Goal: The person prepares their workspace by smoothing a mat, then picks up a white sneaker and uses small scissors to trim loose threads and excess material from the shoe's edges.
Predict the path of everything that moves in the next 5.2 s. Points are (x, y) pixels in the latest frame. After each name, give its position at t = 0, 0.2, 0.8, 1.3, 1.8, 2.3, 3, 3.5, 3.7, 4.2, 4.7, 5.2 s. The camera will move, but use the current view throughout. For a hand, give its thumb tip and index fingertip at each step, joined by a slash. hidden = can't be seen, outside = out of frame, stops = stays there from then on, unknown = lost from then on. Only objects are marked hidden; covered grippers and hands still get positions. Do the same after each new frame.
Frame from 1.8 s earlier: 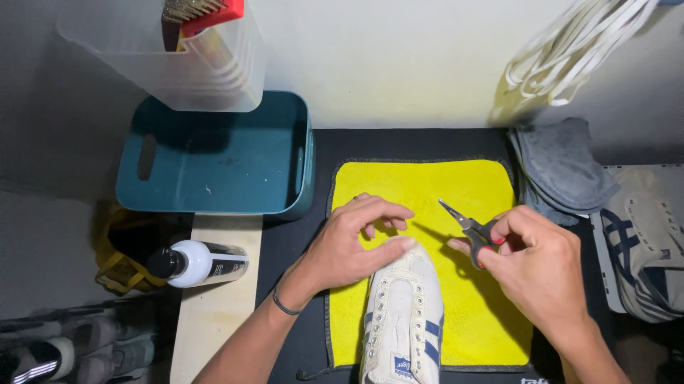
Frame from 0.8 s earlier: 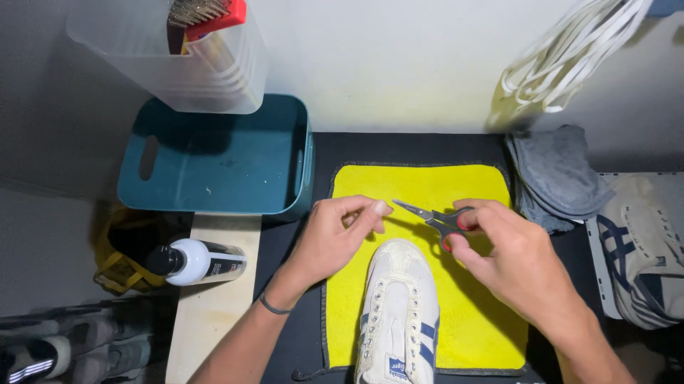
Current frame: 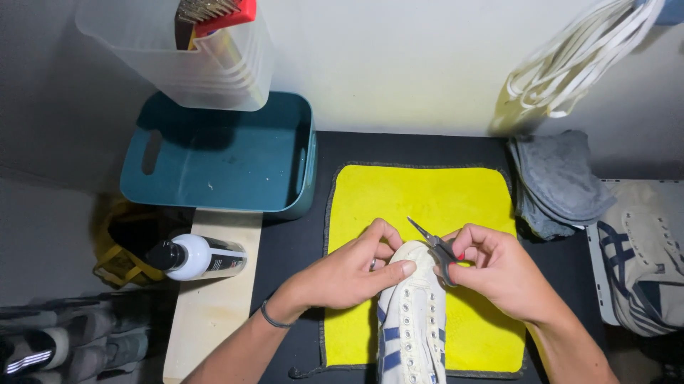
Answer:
white sneaker with navy stripes: (413, 318) (423, 321) (416, 321) (406, 311) (404, 310) (406, 308) (397, 309) (388, 313) (388, 314) (386, 315) stops
small scissors with grey and red handles: (437, 247) (447, 241) (447, 243) (453, 244) (429, 252) (433, 254) (447, 244) (455, 254) stops
left hand: (412, 273)/(403, 254) (425, 284)/(414, 256) (426, 272)/(421, 258) (410, 250)/(410, 238) (404, 237)/(406, 235) (407, 247)/(408, 236) (415, 250)/(419, 246) (420, 261)/(427, 256) (420, 261)/(425, 260) (421, 263)/(424, 264) (416, 261)/(420, 264) (392, 230)/(419, 265)
right hand: (444, 272)/(461, 265) (442, 266)/(467, 262) (439, 270)/(456, 258) (434, 281)/(445, 258) (420, 294)/(437, 257) (421, 288)/(441, 250) (438, 289)/(459, 244) (471, 270)/(489, 251) (469, 264)/(492, 250) (463, 265)/(484, 251) (476, 271)/(497, 255) (471, 265)/(491, 253)

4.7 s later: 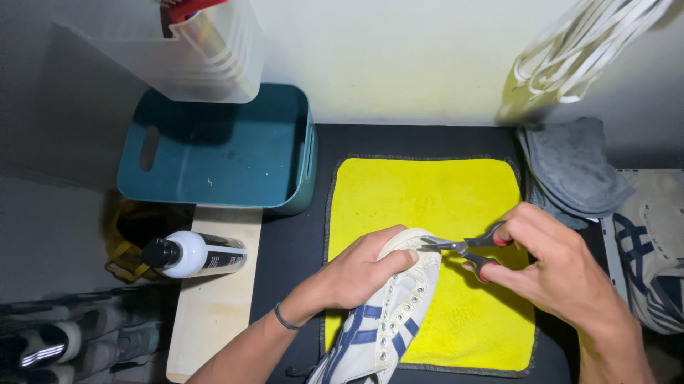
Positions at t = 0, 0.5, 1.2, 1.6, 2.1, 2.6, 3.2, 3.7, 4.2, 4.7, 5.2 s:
small scissors with grey and red handles: (465, 249) (460, 246) (456, 250) (459, 251) (456, 257) (457, 259) (456, 261) (453, 266) (466, 256) (456, 257) (463, 249)
left hand: (418, 258)/(422, 261) (393, 226)/(422, 261) (398, 237)/(426, 261) (399, 240)/(427, 264) (405, 242)/(433, 261) (405, 246)/(433, 259) (406, 246)/(433, 259) (407, 251)/(434, 261) (402, 245)/(432, 255) stops
right hand: (483, 268)/(504, 251) (476, 261)/(498, 249) (472, 267)/(490, 252) (472, 270)/(496, 253) (472, 272)/(497, 262) (470, 274)/(496, 262) (473, 273)/(498, 265) (469, 275)/(497, 269) (478, 276)/(509, 261) (471, 274)/(497, 264) (483, 265)/(504, 261)

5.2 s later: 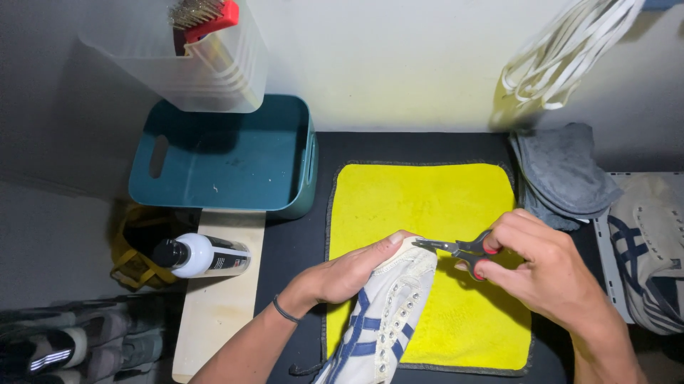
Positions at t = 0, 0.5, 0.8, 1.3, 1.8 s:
small scissors with grey and red handles: (458, 250) (453, 253) (458, 250) (468, 238) (446, 255)
left hand: (399, 244)/(425, 257) (393, 238)/(422, 252) (395, 237)/(420, 253) (399, 236)/(425, 235) (392, 227)/(425, 247)
right hand: (478, 265)/(497, 260) (469, 273)/(490, 259) (473, 268)/(490, 260) (469, 263)/(498, 257) (465, 276)/(485, 266)

